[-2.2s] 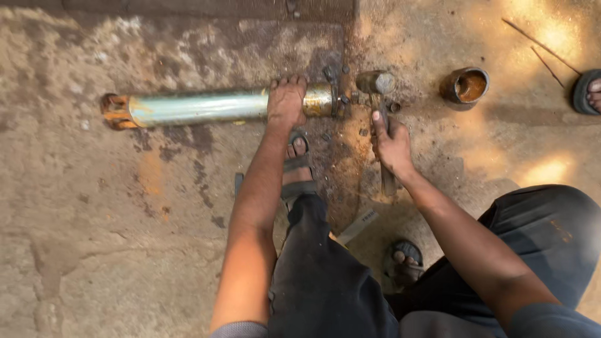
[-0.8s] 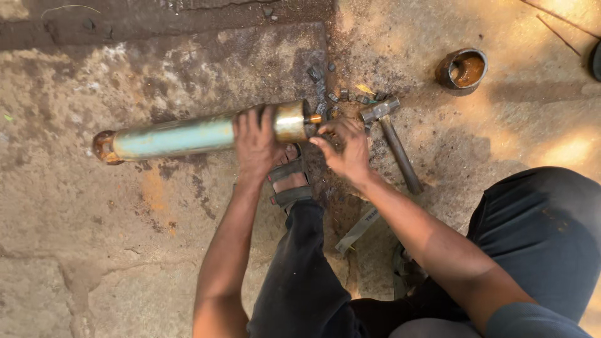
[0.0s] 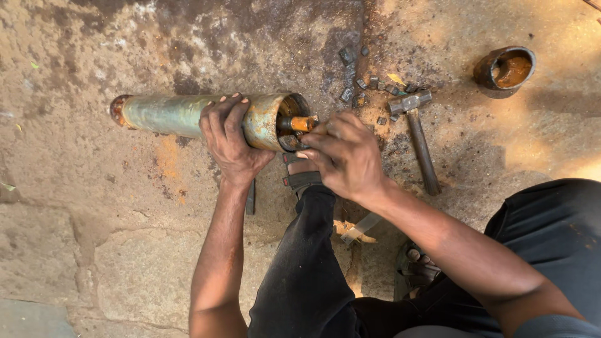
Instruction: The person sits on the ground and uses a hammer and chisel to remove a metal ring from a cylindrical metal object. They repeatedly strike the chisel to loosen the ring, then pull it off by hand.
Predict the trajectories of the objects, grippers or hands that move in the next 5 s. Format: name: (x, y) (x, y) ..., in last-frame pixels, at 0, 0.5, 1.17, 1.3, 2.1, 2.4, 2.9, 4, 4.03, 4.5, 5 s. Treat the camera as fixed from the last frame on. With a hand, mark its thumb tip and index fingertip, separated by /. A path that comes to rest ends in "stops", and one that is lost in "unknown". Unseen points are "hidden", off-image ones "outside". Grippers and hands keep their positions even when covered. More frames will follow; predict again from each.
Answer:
long rusty metal cylinder: (207, 117) (176, 117) (141, 141) (133, 145) (186, 93) (195, 88) (215, 67) stops
hammer: (419, 138) (419, 138) (419, 138) (419, 138) (419, 138) (419, 138) (419, 138) (513, 178) (520, 180) (506, 170) (506, 170)
broken metal ring: (302, 141) (366, 78) (456, 41) (466, 39) (434, 78) (434, 78) (434, 78) (434, 78) (434, 78) (401, 108) (332, 129)
bunch of small dark metal fragments: (348, 70) (348, 70) (348, 70) (348, 70) (348, 70) (348, 70) (348, 70) (367, 63) (368, 64) (374, 111) (354, 136)
left hand: (287, 127)/(244, 99) (265, 135)/(206, 112) (208, 150)/(157, 158) (200, 155)/(154, 167) (279, 106)/(279, 68) (292, 106)/(302, 72) (352, 121)/(351, 98) (361, 74)/(355, 50) (364, 72)/(356, 54) (364, 91)/(379, 98) (333, 108)/(354, 121)
right hand: (308, 154)/(307, 140) (388, 109)/(377, 102) (442, 51)/(451, 44) (459, 65)/(459, 54) (392, 91)/(380, 62) (389, 93)/(378, 76) (374, 96)/(378, 79) (482, 150)/(490, 152) (482, 142)/(491, 139) (413, 100)/(417, 110) (405, 137)/(402, 131)

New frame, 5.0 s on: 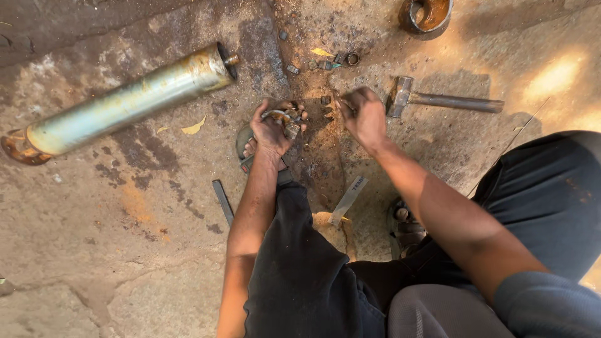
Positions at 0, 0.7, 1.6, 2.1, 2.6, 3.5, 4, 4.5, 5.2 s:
broken metal ring: (281, 120) (279, 123) (281, 122) (281, 125) (272, 126) (271, 116) (261, 135) (261, 119) (188, 194)
bunch of small dark metal fragments: (290, 122) (282, 117) (280, 115) (279, 116) (266, 128) (260, 117) (247, 138) (255, 121) (177, 198)
left hand: (264, 102)/(289, 106) (260, 108)/(285, 105) (262, 109)/(285, 105) (255, 110)/(278, 103) (247, 114)/(267, 105) (235, 112)/(258, 102) (227, 124)/(254, 113) (228, 109)/(252, 98) (151, 201)/(165, 189)
right hand: (344, 103)/(339, 98) (350, 106)/(339, 102) (350, 52)/(342, 50) (347, 64)/(335, 62) (303, 73)/(298, 72) (287, 83)/(286, 77) (300, 28)/(291, 23) (262, 112)/(262, 98) (296, 101)/(299, 86)

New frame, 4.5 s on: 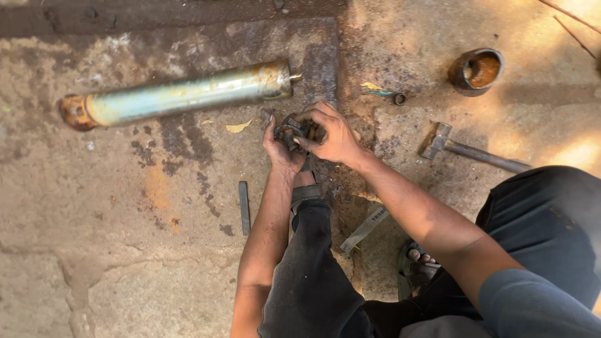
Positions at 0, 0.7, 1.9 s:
broken metal ring: (292, 134) (207, 192) (209, 185)
flat steel chisel: (244, 207) hidden (491, 151)
bunch of small dark metal fragments: (294, 136) (208, 191) hidden
left hand: (271, 119)/(293, 114) (181, 189)/(198, 180) (193, 171)/(194, 173)
right hand: (304, 129)/(308, 117) (332, 126)/(338, 113) (483, 166)/(494, 155)

